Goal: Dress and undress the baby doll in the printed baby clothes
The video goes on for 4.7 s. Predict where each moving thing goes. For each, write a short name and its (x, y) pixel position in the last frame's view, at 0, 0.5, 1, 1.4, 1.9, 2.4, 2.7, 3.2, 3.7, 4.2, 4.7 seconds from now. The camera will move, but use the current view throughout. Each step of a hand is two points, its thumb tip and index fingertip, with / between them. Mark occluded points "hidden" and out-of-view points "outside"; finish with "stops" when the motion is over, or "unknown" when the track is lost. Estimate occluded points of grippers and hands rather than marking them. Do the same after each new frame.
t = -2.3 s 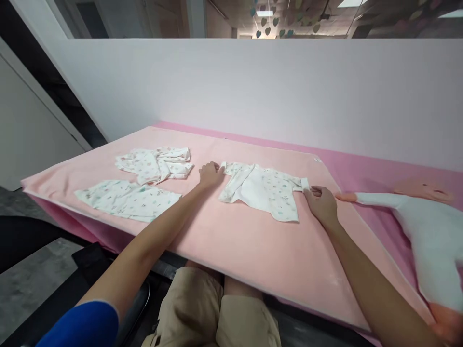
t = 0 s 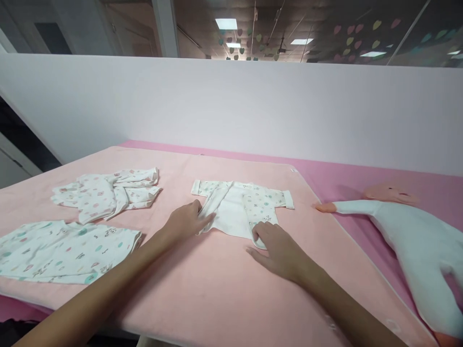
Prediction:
right hand: (253, 242)/(260, 241) (263, 232)/(269, 240) (261, 237)/(256, 230) (268, 234)/(271, 232) (273, 225)/(288, 235) (280, 228)/(293, 235) (260, 198)/(264, 199) (252, 190)/(254, 188) (251, 191)/(253, 191) (251, 191)/(253, 190) (247, 229)/(255, 235)

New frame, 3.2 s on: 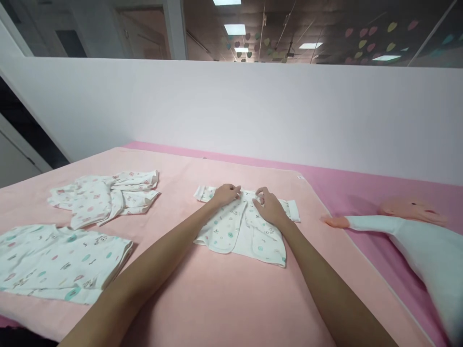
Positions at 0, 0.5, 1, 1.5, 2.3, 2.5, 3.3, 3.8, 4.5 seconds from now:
white printed baby shirt: (243, 224) (242, 224) (243, 222) (241, 216) (238, 216) (237, 216) (240, 219) (244, 225) (247, 224)
left hand: (240, 187)/(238, 195) (237, 195)/(238, 193) (232, 194)/(233, 185) (219, 219)/(220, 201) (216, 222)/(222, 208) (213, 221)/(218, 205) (198, 245)/(212, 210) (260, 210)/(258, 199) (262, 198)/(260, 192)
right hand: (254, 199)/(256, 196) (253, 200)/(255, 199) (253, 200)/(255, 198) (247, 244)/(255, 252) (237, 252)/(235, 252) (240, 252)/(237, 251) (261, 247)/(268, 259) (266, 235)/(267, 216) (293, 212)/(292, 210)

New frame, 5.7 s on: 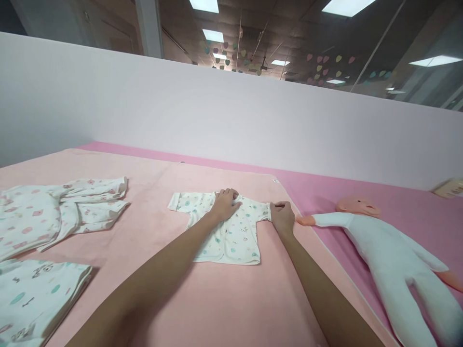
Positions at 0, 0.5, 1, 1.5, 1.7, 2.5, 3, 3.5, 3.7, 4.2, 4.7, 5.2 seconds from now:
left hand: (239, 202)/(237, 196) (230, 245)/(235, 231) (228, 253)/(237, 232) (228, 238)/(234, 223) (232, 214)/(232, 208) (243, 203)/(230, 204) (253, 202)/(251, 202) (248, 209)/(248, 198) (249, 209)/(248, 198) (227, 207)/(219, 204) (225, 202)/(220, 202) (188, 186)/(191, 179)
right hand: (272, 203)/(275, 204) (256, 255)/(257, 252) (255, 264)/(262, 265) (258, 262)/(257, 264) (245, 260)/(243, 256) (237, 252)/(238, 257) (292, 246)/(302, 253) (259, 266)/(248, 240) (257, 266)/(247, 239) (223, 246)/(236, 254) (216, 239)/(227, 246) (156, 244)/(152, 232)

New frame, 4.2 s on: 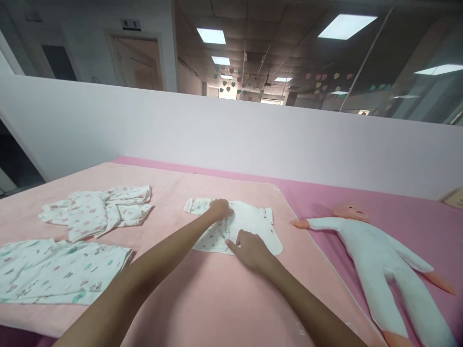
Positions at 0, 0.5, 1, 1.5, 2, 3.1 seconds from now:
left hand: (232, 210)/(226, 208) (230, 206)/(226, 206) (200, 192)/(203, 187) (215, 206)/(216, 197) (219, 208)/(220, 196) (223, 212)/(221, 203)
right hand: (228, 239)/(238, 246) (222, 233)/(231, 239) (179, 232)/(175, 225) (177, 260)/(176, 233) (197, 251)/(190, 237) (236, 211)/(240, 200)

